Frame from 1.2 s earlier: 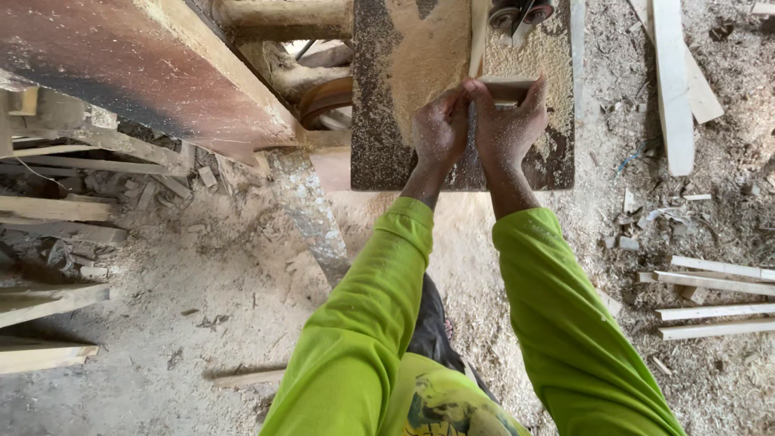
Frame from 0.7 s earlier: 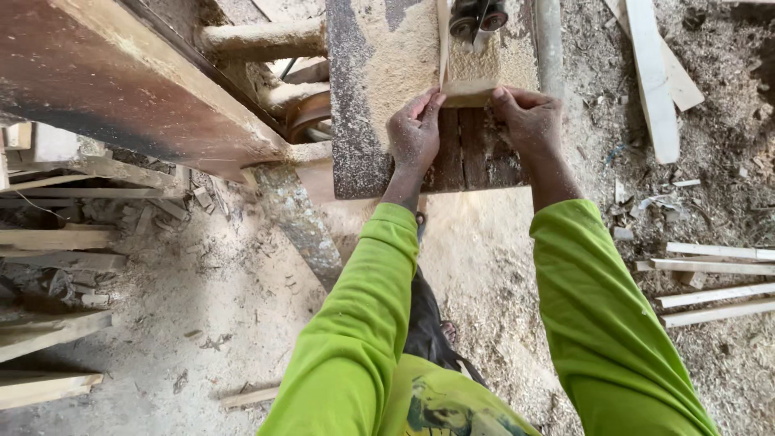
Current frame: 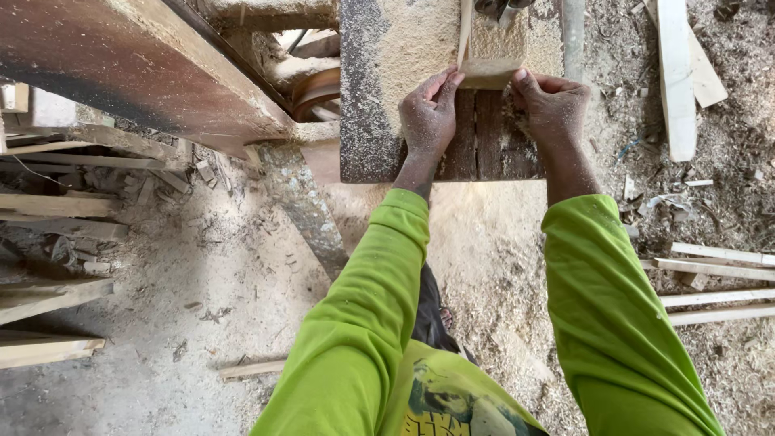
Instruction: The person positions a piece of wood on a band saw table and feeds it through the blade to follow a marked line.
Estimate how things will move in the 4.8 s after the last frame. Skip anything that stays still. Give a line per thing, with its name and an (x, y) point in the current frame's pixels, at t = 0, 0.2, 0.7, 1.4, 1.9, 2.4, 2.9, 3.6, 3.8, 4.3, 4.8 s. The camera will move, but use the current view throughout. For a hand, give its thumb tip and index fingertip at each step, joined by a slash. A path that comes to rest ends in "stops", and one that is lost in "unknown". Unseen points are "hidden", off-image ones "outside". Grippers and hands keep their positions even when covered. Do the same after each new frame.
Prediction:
long pale wooden plank: (493, 51) (491, 50) (493, 48) (494, 44) (493, 41) (495, 34) stops
left hand: (458, 76)/(450, 68) (457, 74)/(450, 65) (460, 74)/(452, 65) (464, 70)/(457, 57) (463, 65)/(455, 55) (461, 54)/(453, 46) (460, 52)/(452, 44) stops
right hand: (522, 73)/(518, 79) (522, 71)/(518, 81) (521, 71)/(519, 81) (522, 68)/(518, 82) (521, 61)/(517, 82) (522, 55)/(520, 75) (523, 51)/(523, 69) (524, 49)/(524, 66) (523, 49)/(524, 64) (524, 49)/(526, 65) (530, 46)/(527, 47)

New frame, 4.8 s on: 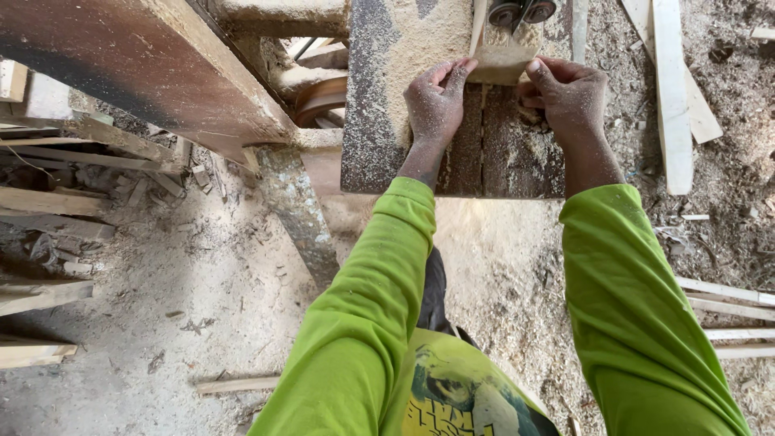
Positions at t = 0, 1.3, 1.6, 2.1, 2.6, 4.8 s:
long pale wooden plank: (504, 51) (515, 45) (521, 39) (543, 26) (561, 11) (542, 62)
left hand: (471, 63)/(461, 58) (484, 63)/(474, 60) (486, 58)/(478, 52) (476, 67)/(505, 37) (478, 40)/(501, 28) outside
right hand: (534, 64)/(531, 66) (545, 63)/(538, 71) (546, 69)/(539, 77) (586, 69)/(565, 77) (581, 32)/(601, 32) (533, 255)/(595, 229)

